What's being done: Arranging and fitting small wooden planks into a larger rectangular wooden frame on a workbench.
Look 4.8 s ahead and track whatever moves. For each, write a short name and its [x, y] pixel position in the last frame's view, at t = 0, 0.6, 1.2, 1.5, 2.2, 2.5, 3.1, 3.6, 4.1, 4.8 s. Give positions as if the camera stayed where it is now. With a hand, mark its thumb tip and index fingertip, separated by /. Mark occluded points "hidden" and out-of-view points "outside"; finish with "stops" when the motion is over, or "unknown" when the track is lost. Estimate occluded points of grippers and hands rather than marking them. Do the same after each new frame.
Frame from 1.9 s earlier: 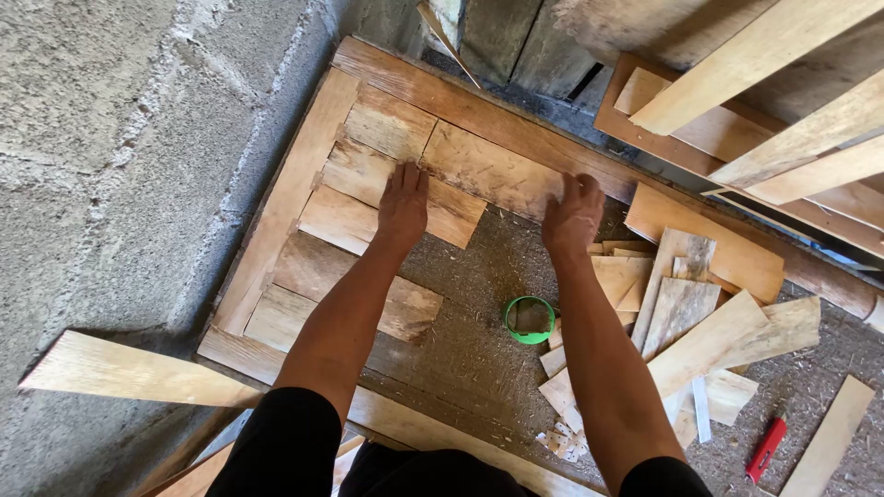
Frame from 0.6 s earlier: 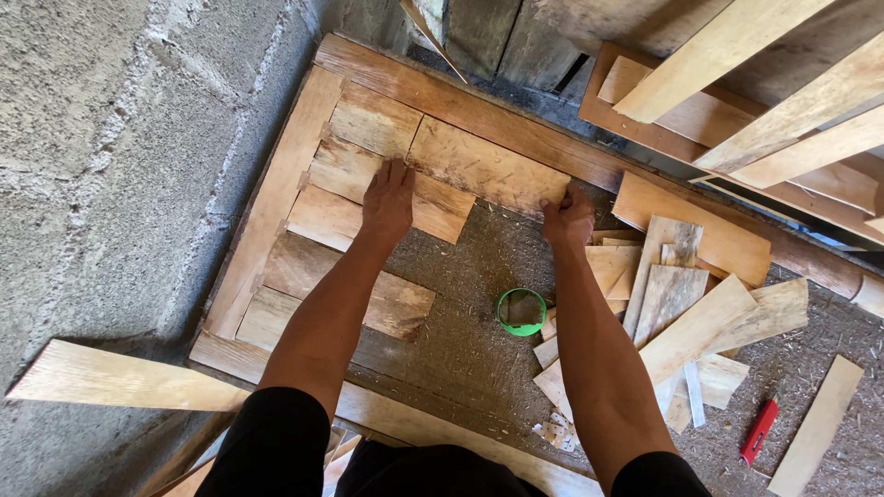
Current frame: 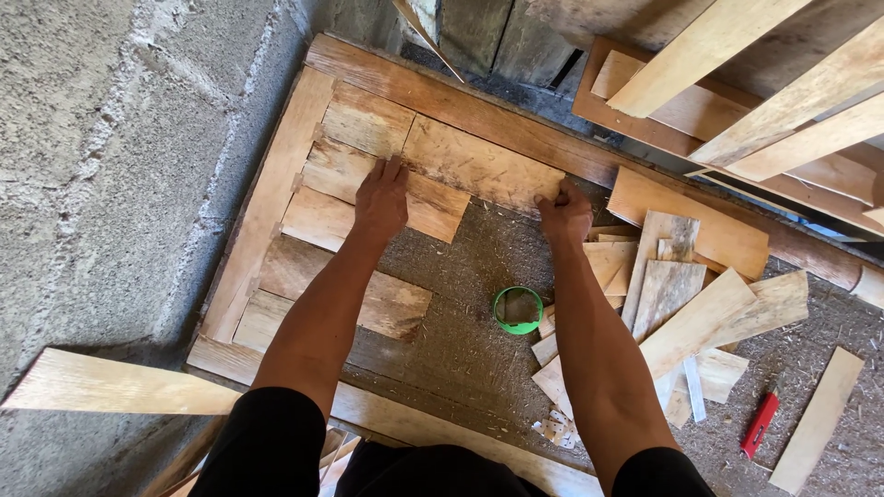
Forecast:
green plastic cup: [518, 311] [518, 311] [518, 311] [518, 311] [518, 311] [516, 307] [651, 396] [733, 460] [705, 442] [705, 442]
plank with dark mottled stains: [668, 295] [668, 295] [668, 295] [668, 295] [668, 295] [668, 295] [668, 295] [668, 295] [668, 295] [652, 302]
left hand: [400, 191]/[403, 165] [399, 191]/[403, 163] [398, 195]/[401, 162] [399, 192]/[402, 163] [513, 346]/[497, 271] [528, 330]/[506, 272] [657, 422]/[674, 377] [719, 485]/[778, 454] [671, 410]/[669, 389] [618, 356]/[617, 349]
right hand: [537, 197]/[553, 190] [536, 198]/[560, 182] [538, 197]/[559, 183] [566, 202]/[586, 186] [670, 398]/[694, 387] [681, 424]/[708, 417] [760, 495]/[789, 495] outside [738, 477]/[756, 463] [614, 397]/[691, 384]

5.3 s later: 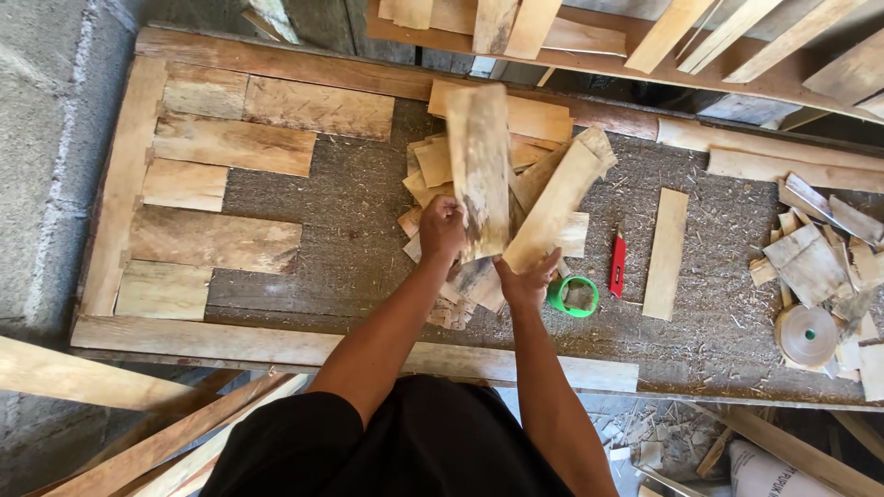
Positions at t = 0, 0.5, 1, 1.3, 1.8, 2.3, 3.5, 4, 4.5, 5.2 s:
plank with dark mottled stains: [479, 171] [362, 198] [324, 212] [313, 211] [314, 214] [312, 216] [312, 213] [314, 218] [326, 264] [303, 313]
long smooth light plank: [552, 207] [532, 216] stops
left hand: [462, 207]/[460, 206] [374, 232]/[368, 234] [221, 253]/[220, 242] [215, 242]/[216, 223] [217, 243]/[219, 226] [212, 237]/[215, 229] [219, 238]/[212, 236] [202, 246]/[203, 235] [175, 322]/[173, 313] [218, 360]/[198, 349]
right hand: [495, 258]/[560, 248] [419, 238]/[418, 236] [380, 230]/[378, 231] [376, 229]/[373, 229] [378, 230]/[376, 229] [377, 232]/[378, 232] [376, 225]/[380, 227] [385, 229]/[389, 226] [386, 273]/[389, 269] [375, 316]/[380, 313]

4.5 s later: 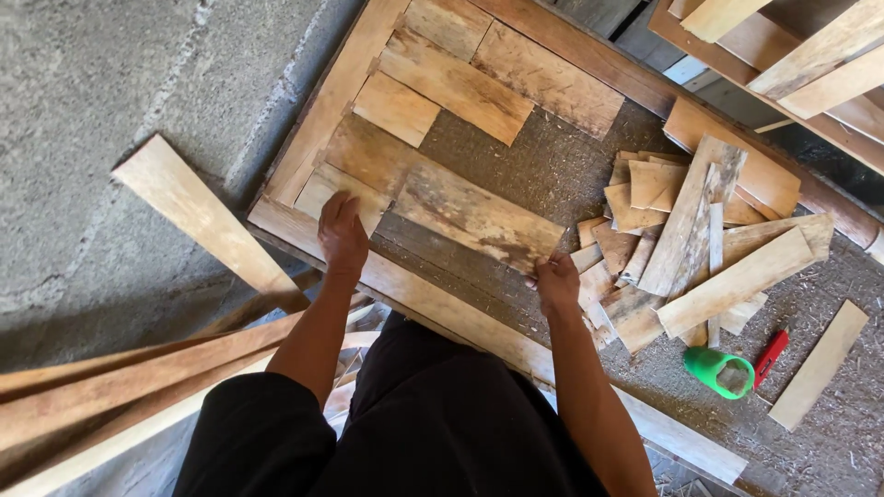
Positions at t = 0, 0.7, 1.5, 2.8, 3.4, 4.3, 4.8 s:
plank with dark mottled stains: [478, 217] [447, 257] [439, 255] stops
left hand: [355, 210]/[358, 201] [369, 261]/[358, 243] [369, 258]/[360, 241] [363, 251]/[355, 225] [365, 249]/[353, 223] [428, 238]/[423, 205] [428, 237]/[422, 205]
right hand: [540, 258]/[543, 256] [508, 291]/[511, 290] [492, 293]/[509, 298] [479, 317]/[521, 264] stops

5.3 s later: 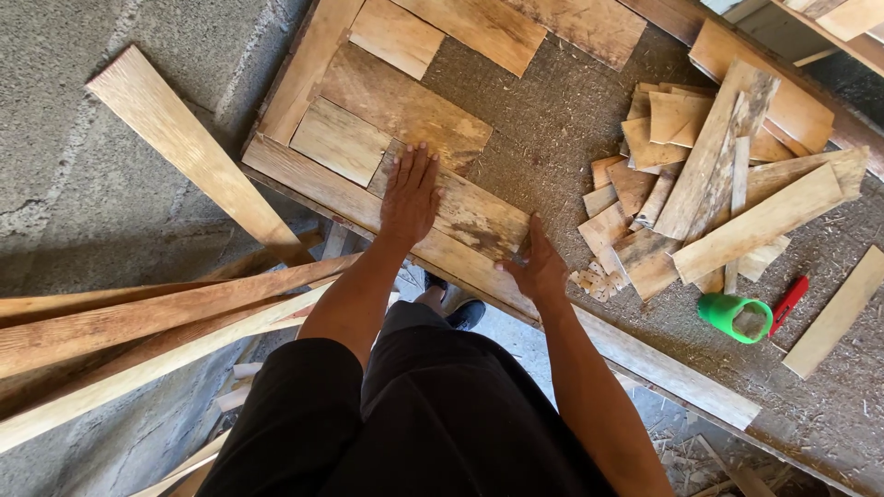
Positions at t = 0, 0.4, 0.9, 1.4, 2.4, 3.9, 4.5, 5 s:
plank with dark mottled stains: [450, 204] [451, 205] [455, 205] [466, 211] [475, 214] stops
long smooth light plank: [757, 224] [757, 224] [757, 224] [757, 224] [786, 233] [840, 271] [822, 265] [822, 265]
pale grey-streaked plank: [787, 173] [787, 173] [787, 173] [787, 173] [787, 173] [787, 173] outside outside
right hand: [497, 269]/[539, 213] [496, 269]/[541, 214] [500, 268]/[545, 213] [585, 249]/[616, 229] [707, 251]/[781, 269] [824, 250]/[878, 289] [880, 240]/outside outside

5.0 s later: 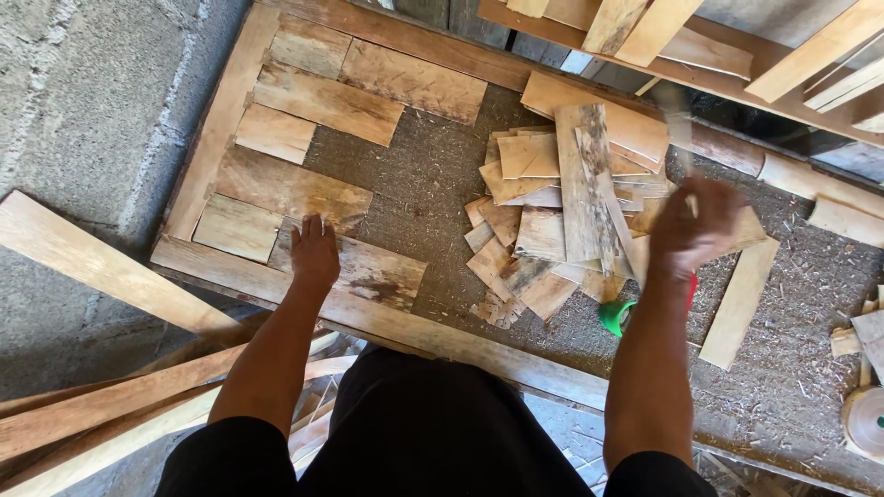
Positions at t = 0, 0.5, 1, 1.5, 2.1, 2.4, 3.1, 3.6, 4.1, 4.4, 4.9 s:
pale grey-streaked plank: [680, 145] [522, 197] [522, 194] [380, 166] [368, 165] [366, 165] [363, 165] [471, 184] [524, 220] stops
smooth orange plank: [608, 115] [608, 115] [608, 115] [608, 115] [608, 115] [608, 115] [608, 115] [608, 115] [608, 115] [584, 111] [583, 120]
left hand: [329, 244]/[325, 220] [330, 238]/[324, 219] [332, 228]/[330, 226] [329, 241]/[329, 214] [326, 237]/[328, 201] [324, 238]/[328, 190] [323, 234]/[331, 191] [328, 226]/[333, 193] [330, 228]/[332, 199] [329, 246]/[333, 209] [334, 236]/[336, 209]
right hand: [693, 178]/[685, 183] [525, 228]/[539, 193] [537, 235]/[552, 181] [411, 203]/[416, 148] [394, 202]/[397, 146] [392, 202]/[396, 147] [394, 205]/[399, 149] [513, 214]/[516, 172] [612, 167]/[622, 140] [622, 163]/[617, 99] [615, 177]/[626, 109]

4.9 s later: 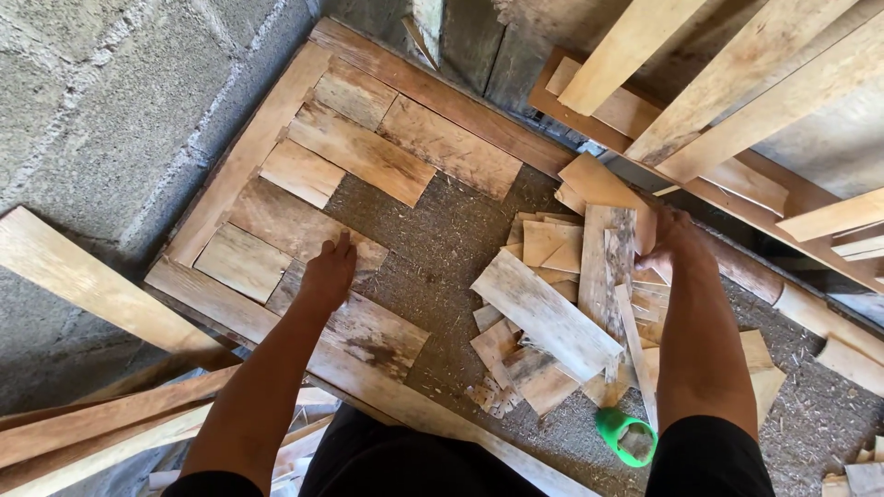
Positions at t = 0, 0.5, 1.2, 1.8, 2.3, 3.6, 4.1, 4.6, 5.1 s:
smooth orange plank: [616, 196] [728, 253] [476, 210] [404, 214] stops
left hand: [341, 275]/[348, 246] [345, 275]/[353, 242] [352, 281]/[359, 239] [351, 280]/[357, 233] [350, 277]/[359, 225] [349, 280]/[358, 222] [348, 277]/[359, 222] [355, 257]/[369, 215] [353, 263]/[368, 215]
right hand: [644, 267]/[666, 200] [734, 293]/[774, 257] [500, 277]/[524, 226] [432, 258]/[438, 206] [432, 260]/[439, 206] [431, 257]/[436, 209] [431, 254]/[433, 209] [431, 255]/[432, 212] [435, 258]/[454, 215]

